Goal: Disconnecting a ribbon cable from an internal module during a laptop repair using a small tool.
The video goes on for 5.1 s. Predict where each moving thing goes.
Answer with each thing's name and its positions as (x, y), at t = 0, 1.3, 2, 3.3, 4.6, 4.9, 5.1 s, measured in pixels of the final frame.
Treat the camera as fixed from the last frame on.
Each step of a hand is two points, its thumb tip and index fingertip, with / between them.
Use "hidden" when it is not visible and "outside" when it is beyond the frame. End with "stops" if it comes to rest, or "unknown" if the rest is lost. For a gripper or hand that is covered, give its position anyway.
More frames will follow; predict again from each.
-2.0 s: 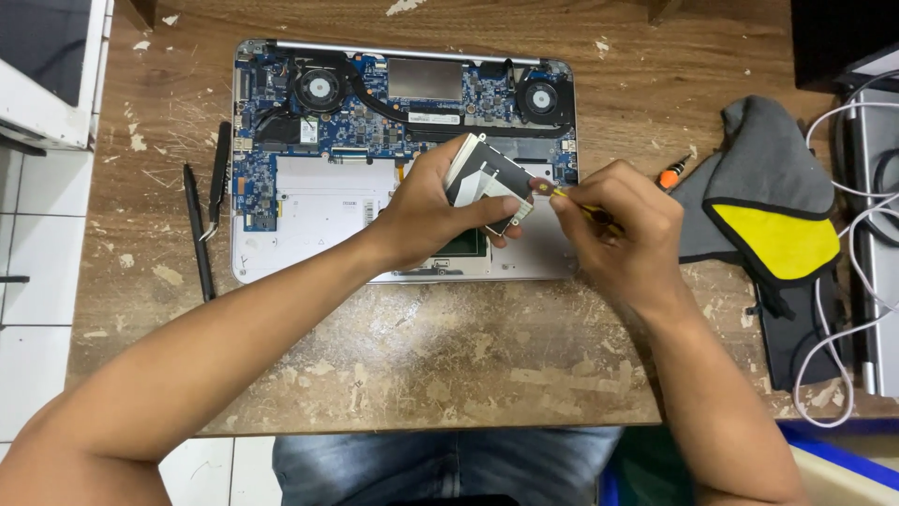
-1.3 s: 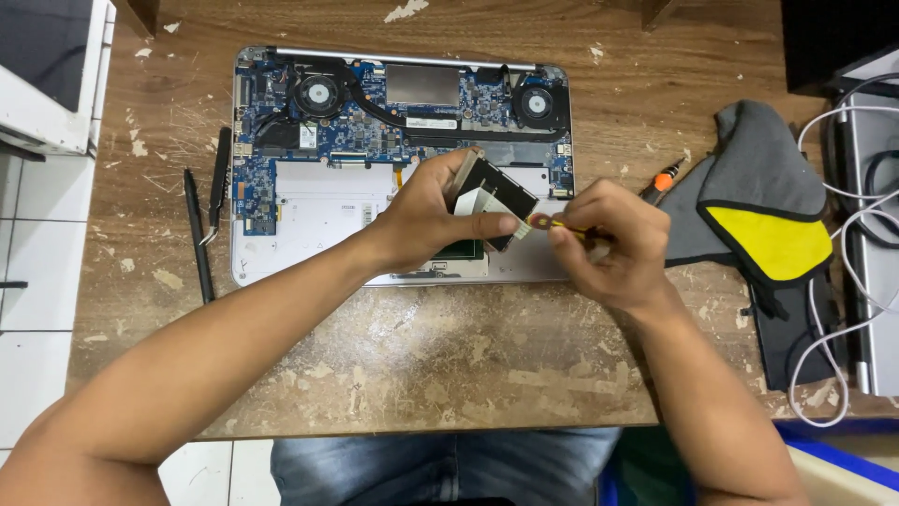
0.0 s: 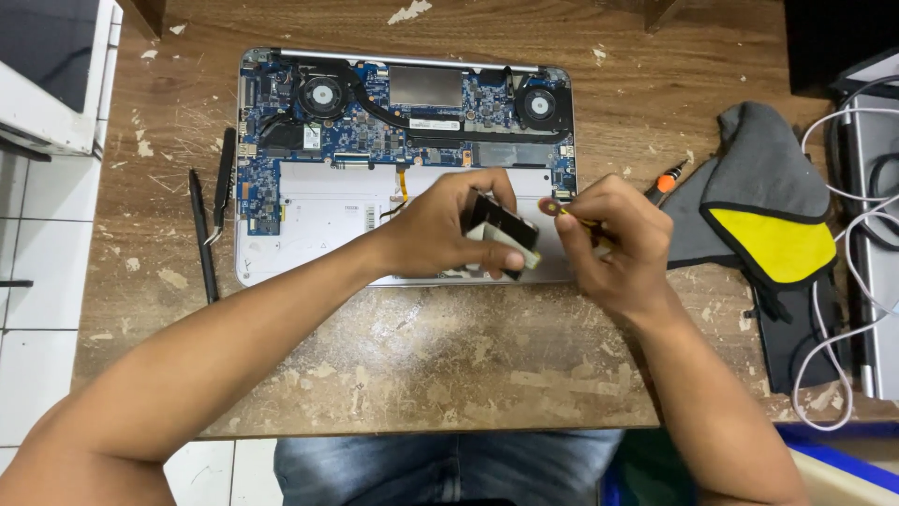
black drive module with white ribbon cable: (503, 235) (509, 263) (503, 217) (498, 217) (504, 240) (501, 232) (502, 230)
yellow toothbrush: (598, 229) (574, 249) (595, 232) (586, 231) (597, 221) (594, 222) (584, 230)
left hand: (521, 266)/(518, 228) (522, 284)/(531, 257) (515, 215)/(521, 215) (510, 208)/(526, 209) (522, 230)/(530, 228) (515, 227)/(529, 223) (516, 226)/(530, 222)
right hand: (564, 211)/(564, 220) (527, 239)/(531, 239) (553, 219)/(566, 227) (540, 210)/(533, 196) (567, 191)/(555, 177) (563, 192)/(548, 180) (553, 209)/(537, 191)

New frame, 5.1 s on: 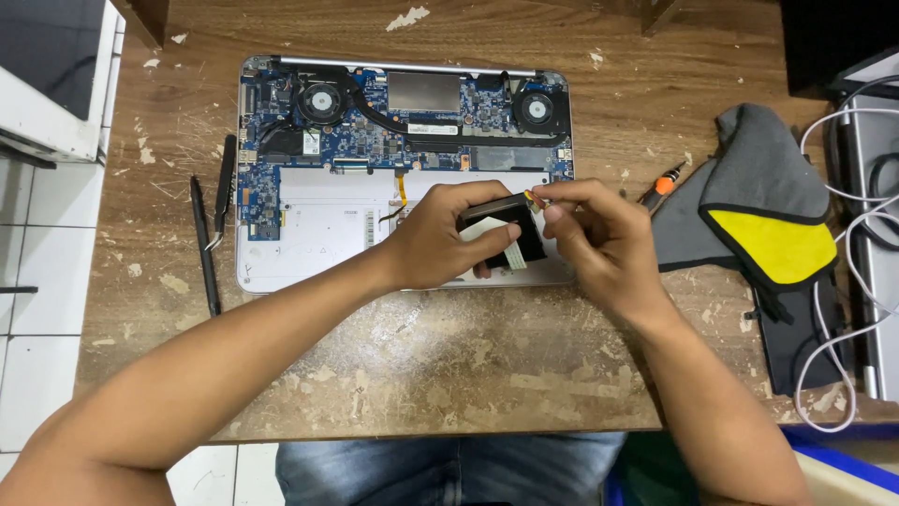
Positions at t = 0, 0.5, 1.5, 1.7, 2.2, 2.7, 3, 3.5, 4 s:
black drive module with white ribbon cable: (500, 233) (501, 234) (501, 243) (497, 226) (491, 203) (486, 192) (493, 204) (499, 223) (489, 210)
left hand: (514, 229)/(527, 224) (517, 231)/(528, 228) (517, 233)/(527, 230) (510, 213)/(520, 217) (512, 208)/(513, 198) (514, 205)/(511, 189) (515, 221)/(514, 211) (524, 237)/(524, 224) (510, 203)/(514, 209)

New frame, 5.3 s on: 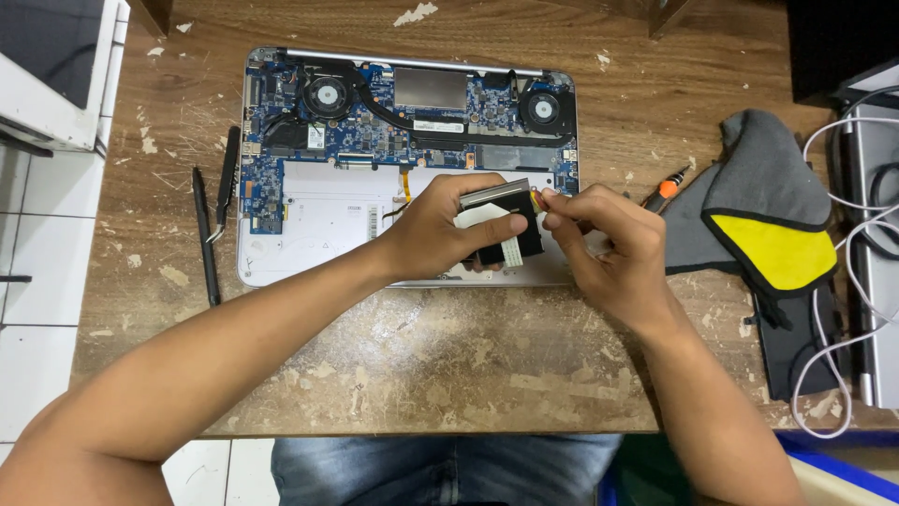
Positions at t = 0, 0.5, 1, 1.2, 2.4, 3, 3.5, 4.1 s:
black drive module with white ribbon cable: (500, 222) (497, 218) (492, 200) (490, 198) (500, 214) (503, 226) (505, 232) (507, 245)
left hand: (527, 216)/(527, 222) (521, 213)/(521, 219) (515, 193)/(519, 196) (513, 192)/(520, 188) (521, 217)/(525, 210) (530, 228)/(528, 223) (531, 238)/(530, 232) (538, 254)/(537, 241)

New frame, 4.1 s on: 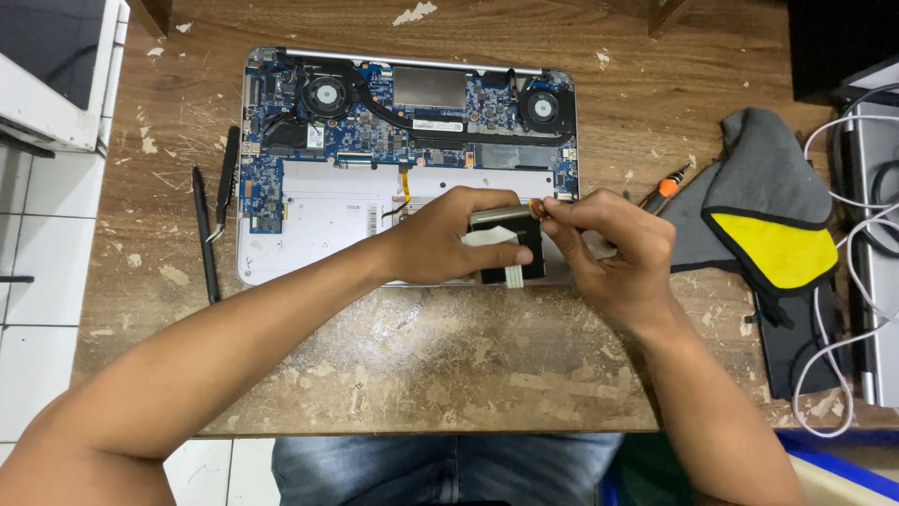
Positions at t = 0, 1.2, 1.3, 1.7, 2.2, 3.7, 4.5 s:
black drive module with white ribbon cable: (506, 243) (497, 207) (495, 206) (492, 196) (495, 196) (507, 229) (506, 241)
left hand: (537, 253)/(537, 240) (524, 209)/(521, 209) (523, 206)/(519, 207) (517, 191)/(515, 192) (520, 194)/(524, 184) (535, 235)/(540, 221) (538, 248)/(541, 228)
right hand: (541, 213)/(544, 209) (551, 206)/(548, 199) (546, 207)/(543, 200) (553, 205)/(546, 200) (557, 204)/(548, 197) (547, 202)/(545, 208) (549, 202)/(548, 194)

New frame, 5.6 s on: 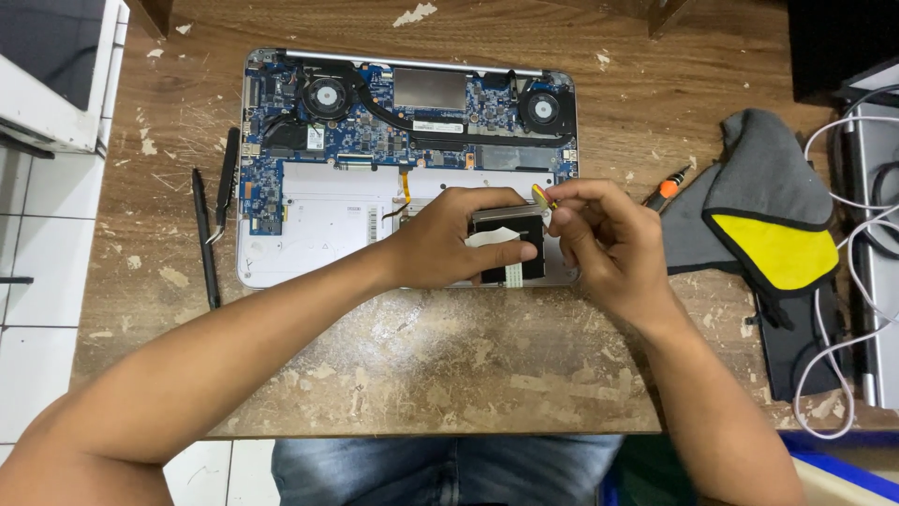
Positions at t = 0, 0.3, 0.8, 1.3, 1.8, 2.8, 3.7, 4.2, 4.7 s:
black drive module with white ribbon cable: (507, 243) (509, 243) (505, 234) (505, 234) (502, 235) (505, 232) (505, 229) (506, 226) (507, 222)
left hand: (535, 251)/(543, 228) (536, 248)/(545, 223) (534, 238)/(546, 214) (526, 235)/(543, 198) (527, 236)/(548, 197) (527, 233)/(544, 194) (527, 228)/(542, 200) (532, 232)/(548, 175) (532, 227)/(548, 179)
right hand: (559, 211)/(551, 194) (566, 210)/(551, 195) (581, 201)/(572, 183) (559, 209)/(554, 189) (559, 212)/(551, 194) (559, 210)/(553, 192) (566, 210)/(554, 192) (566, 203)/(555, 184) (566, 205)/(549, 184)

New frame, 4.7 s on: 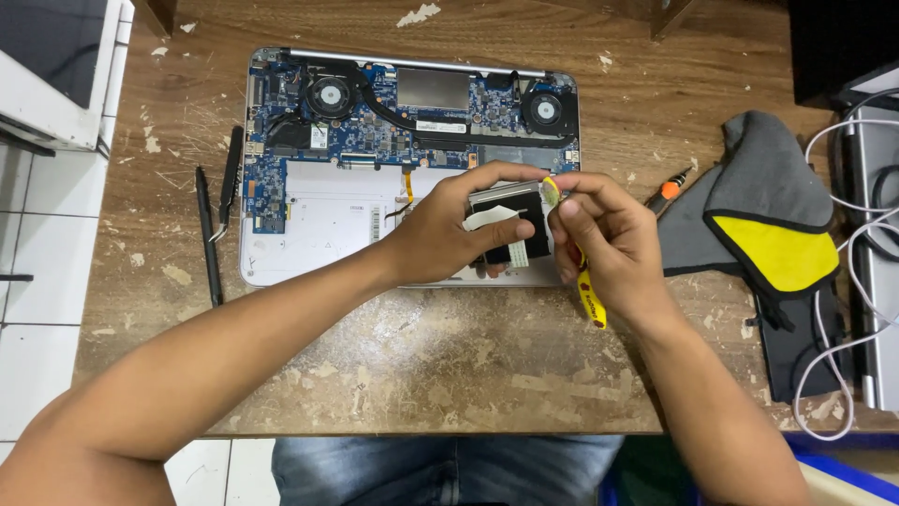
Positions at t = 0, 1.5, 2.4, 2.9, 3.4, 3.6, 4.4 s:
black drive module with white ribbon cable: (508, 222) (503, 212) (511, 234) (512, 240) (505, 218) (503, 212) (509, 229)
left hand: (533, 227)/(550, 179) (527, 211)/(529, 211) (537, 240)/(538, 230) (540, 247)/(540, 238) (528, 218)/(533, 210) (524, 212)/(531, 205) (538, 229)/(539, 226)

